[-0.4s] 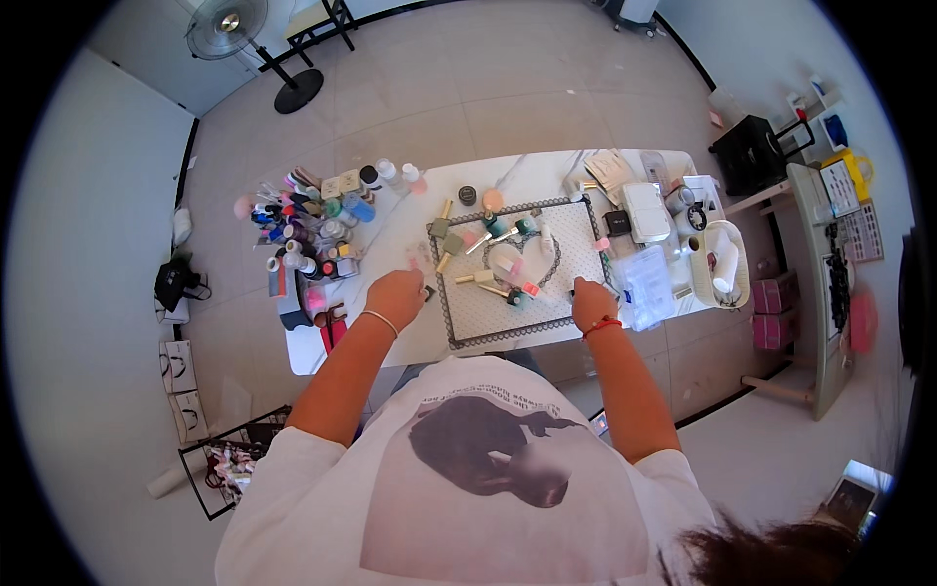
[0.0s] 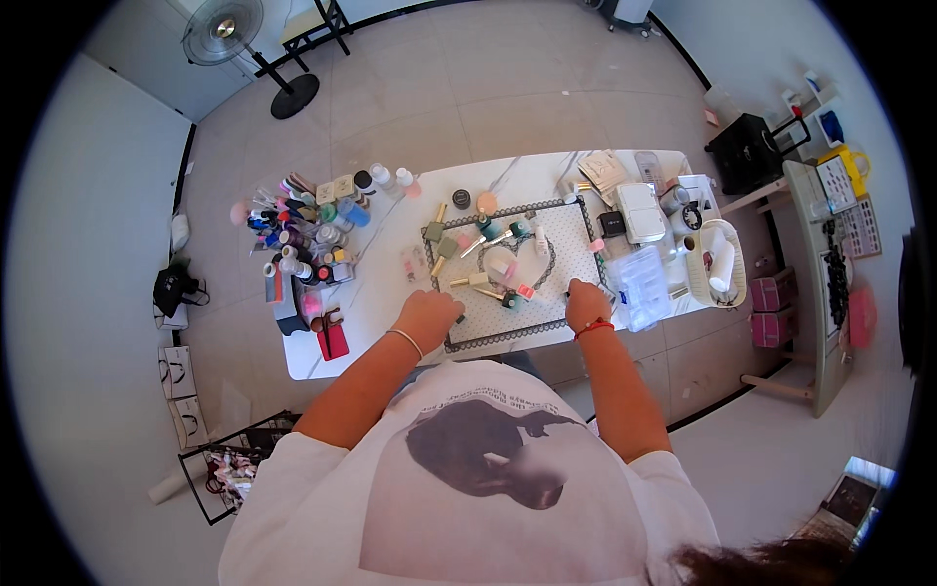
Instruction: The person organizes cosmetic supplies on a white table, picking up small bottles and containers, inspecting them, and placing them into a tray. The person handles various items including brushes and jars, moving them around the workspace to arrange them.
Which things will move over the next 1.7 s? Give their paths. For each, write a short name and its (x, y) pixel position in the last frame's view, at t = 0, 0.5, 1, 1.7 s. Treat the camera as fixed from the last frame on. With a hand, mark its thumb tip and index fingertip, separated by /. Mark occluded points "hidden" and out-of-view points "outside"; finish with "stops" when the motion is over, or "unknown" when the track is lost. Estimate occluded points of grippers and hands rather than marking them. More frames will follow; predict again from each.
left hand: (444, 317)/(448, 317) (433, 291)/(435, 290) (437, 294)/(453, 296) (405, 305)/(416, 306)

